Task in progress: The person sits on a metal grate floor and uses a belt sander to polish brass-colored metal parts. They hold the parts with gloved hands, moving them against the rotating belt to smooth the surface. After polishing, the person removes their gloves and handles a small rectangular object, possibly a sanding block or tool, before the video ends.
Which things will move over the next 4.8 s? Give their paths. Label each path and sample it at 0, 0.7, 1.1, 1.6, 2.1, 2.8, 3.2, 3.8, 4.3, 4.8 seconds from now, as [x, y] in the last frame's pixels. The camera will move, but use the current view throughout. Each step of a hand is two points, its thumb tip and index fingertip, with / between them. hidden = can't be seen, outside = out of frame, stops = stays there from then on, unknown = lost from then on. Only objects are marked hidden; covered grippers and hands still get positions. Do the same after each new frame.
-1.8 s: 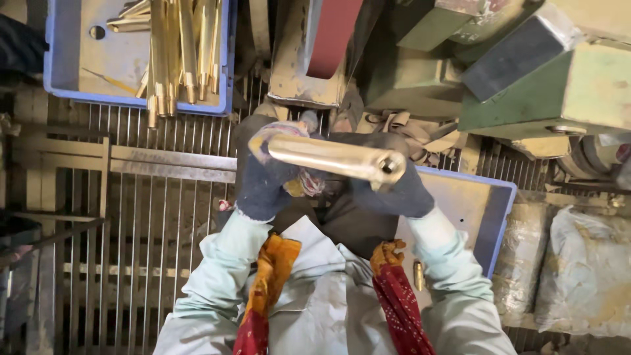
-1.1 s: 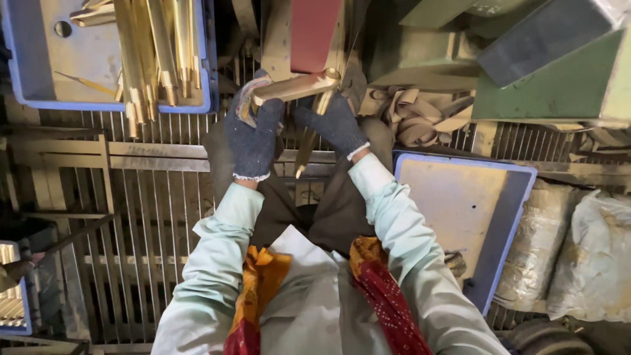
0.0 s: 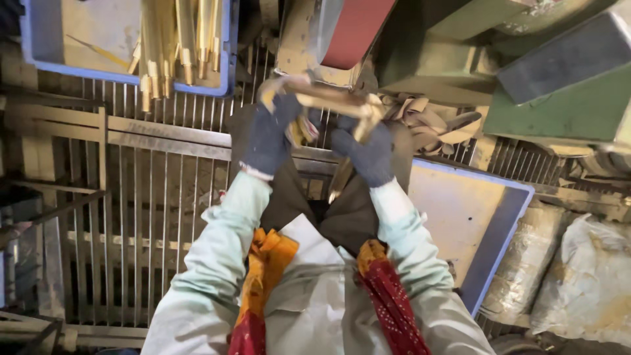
L-shaped brass spout: [355, 118] [388, 113] [345, 98] [357, 97] [363, 103] [352, 107] [356, 107] [346, 106] [347, 110] [370, 116]
small multicolored rag: [294, 118] [331, 102] [297, 102] [308, 103] [312, 104] [305, 105] [309, 104] [301, 101] [305, 103] [327, 103]
left hand: [293, 101]/[300, 88] [345, 91]/[346, 88] [303, 76]/[304, 73] [314, 77]/[315, 81] [317, 77]/[319, 83] [311, 75]/[311, 80] [315, 76]/[317, 80] [308, 69]/[308, 76] [311, 70]/[313, 83] [336, 75]/[337, 83]
right hand: [338, 135]/[349, 123] [375, 112]/[378, 112] [333, 107]/[334, 107] [340, 111]/[342, 111] [344, 111]/[347, 110] [336, 108]/[339, 105] [340, 111]/[341, 105] [331, 107]/[332, 101] [334, 110]/[334, 105] [356, 116]/[360, 111]

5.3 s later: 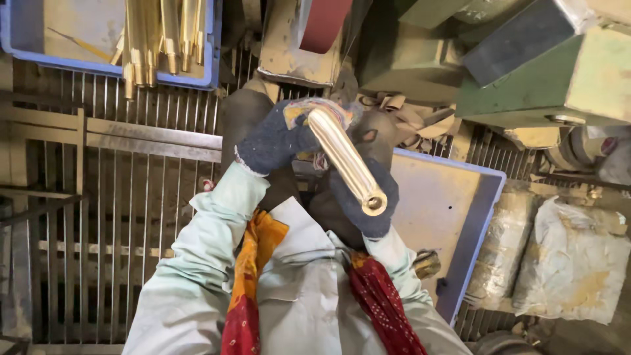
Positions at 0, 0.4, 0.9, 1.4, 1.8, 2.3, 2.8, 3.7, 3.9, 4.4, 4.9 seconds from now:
L-shaped brass spout: [350, 166] [391, 220] [248, 145] [243, 64] [242, 45] [247, 51] [249, 142] [232, 79] [147, 70] [113, 12] hidden
small multicolored rag: [314, 110] [312, 206] [250, 144] [261, 108] [265, 90] [268, 89] [249, 141] [254, 123] [187, 97] hidden hidden
left hand: [324, 141]/[341, 119] [317, 208]/[325, 205] [243, 148]/[250, 138] [251, 78]/[252, 66] [254, 50]/[257, 42] [256, 51]/[259, 45] [248, 149]/[253, 140] [238, 87]/[246, 83] [166, 61]/[169, 57] outside [321, 92]/[321, 87]
right hand: [337, 182]/[350, 164] [408, 196]/[392, 153] [327, 103]/[306, 102] [297, 78]/[302, 65] [293, 76]/[296, 72] [314, 68]/[307, 65] [331, 92]/[308, 90] [328, 83]/[313, 86] [369, 122]/[353, 122] [418, 208]/[410, 205] [422, 228]/[416, 218]

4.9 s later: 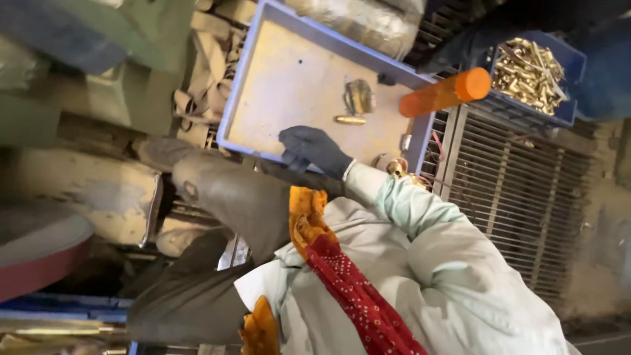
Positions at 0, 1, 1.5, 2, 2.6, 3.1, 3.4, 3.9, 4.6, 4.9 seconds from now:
small multicolored rag: hidden hidden hidden hidden [303, 122] [306, 128] [299, 129] [288, 131] [273, 134] [273, 134]
dark knit work glove: hidden hidden hidden [340, 179] [290, 105] stops
dark knit work glove: hidden hidden hidden hidden hidden hidden hidden [310, 141] [293, 127] [293, 127]
left hand: [138, 230]/[138, 221] [260, 113]/[269, 108] [278, 98]/[284, 99] [278, 113]/[288, 119] [311, 112]/[311, 106] [322, 122]/[323, 116] [298, 118]/[283, 113] [305, 133]/[315, 119] [168, 131]/[173, 123] [80, 106]/[84, 98]
right hand: [291, 140]/[284, 138] [301, 128]/[283, 112] [326, 97]/[297, 90] [362, 148]/[334, 145] [334, 126]/[318, 123] [324, 139]/[328, 133] [329, 135]/[328, 125] [305, 90]/[309, 102] [194, 25]/[191, 26] [166, 2]/outside

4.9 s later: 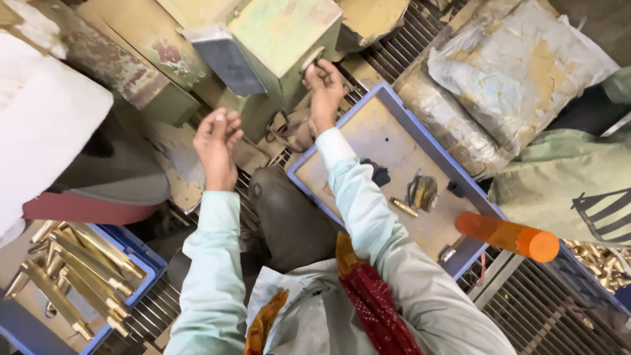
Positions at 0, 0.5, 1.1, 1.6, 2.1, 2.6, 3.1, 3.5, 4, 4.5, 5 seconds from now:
phone in plastic pouch: [227, 61] [231, 69] [221, 65] [261, 208] [273, 283] [278, 296] [260, 296] [235, 291] [196, 290] [197, 290] [234, 284]
left hand: [220, 115]/[224, 109] [200, 48]/[200, 44] [175, 15]/[186, 16] [188, 207]/[207, 189] [218, 288]/[244, 271] [230, 294]/[253, 282] [215, 303]/[232, 292] [227, 328]/[225, 317] [224, 332]/[227, 324] [220, 329]/[221, 315] [209, 326]/[204, 310]
right hand: [313, 68]/[317, 63] [317, 76]/[314, 74] [331, 193]/[329, 192] [300, 212]/[287, 204] [261, 287]/[243, 272] [255, 285]/[259, 284] [282, 261]/[280, 264] [269, 288]/[260, 282] [249, 328]/[243, 313] [250, 280]/[258, 275] [239, 303]/[229, 284]

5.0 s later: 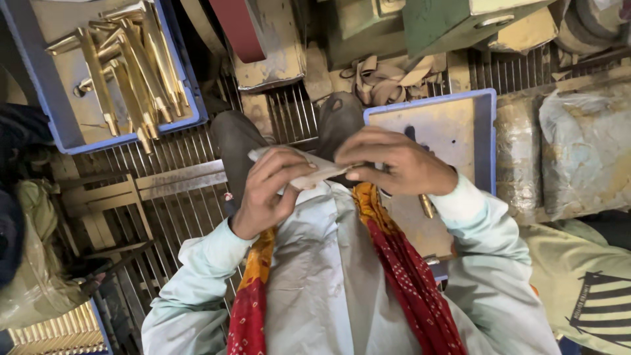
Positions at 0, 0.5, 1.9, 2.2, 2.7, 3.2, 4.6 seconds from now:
phone in plastic pouch: [306, 168] [332, 192] [317, 177] [316, 183] [314, 184] [304, 167] [282, 151]
left hand: [296, 183]/[309, 167] [328, 192]/[330, 191] [294, 132]/[305, 141] [298, 131]/[307, 144] [299, 137]/[306, 150] [278, 129]/[288, 140] [235, 154]/[289, 107]
right hand: [351, 178]/[347, 159] [365, 207]/[361, 200] [353, 176]/[347, 161] [334, 163]/[329, 147] [334, 154]/[331, 158] [367, 134]/[377, 121] [306, 203]/[311, 193]

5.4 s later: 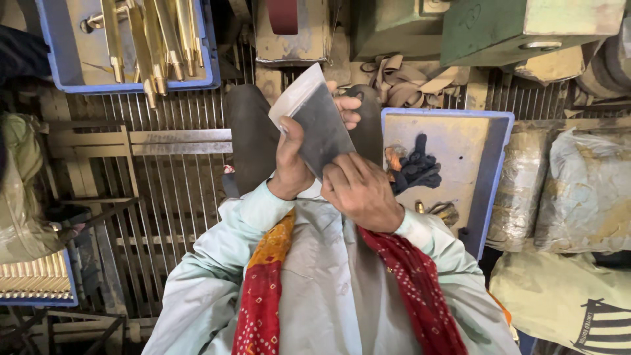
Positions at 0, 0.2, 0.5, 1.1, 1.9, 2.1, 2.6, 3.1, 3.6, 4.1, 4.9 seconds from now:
phone in plastic pouch: [315, 123] [309, 121] [303, 118] [284, 127] [300, 143] [301, 137] [303, 135] [303, 132] [296, 143] [318, 154] [309, 175]
left hand: [278, 119]/[331, 83] [270, 112]/[325, 80] [263, 105]/[314, 72] [228, 107]/[269, 84] [239, 127]/[323, 104] [249, 140]/[328, 110] [258, 143]/[326, 108] [270, 145]/[321, 101] [272, 145]/[316, 121] [305, 140]/[327, 134] [274, 147]/[318, 129]
right hand: [328, 177]/[330, 173] [328, 182]/[331, 177] [327, 186]/[334, 173] [329, 198]/[321, 191] [308, 154]/[314, 142] [289, 154]/[294, 140] [292, 152]/[299, 141] [300, 149]/[305, 142] [293, 175]/[297, 166] [316, 181]/[322, 176] [396, 154]/[406, 153]

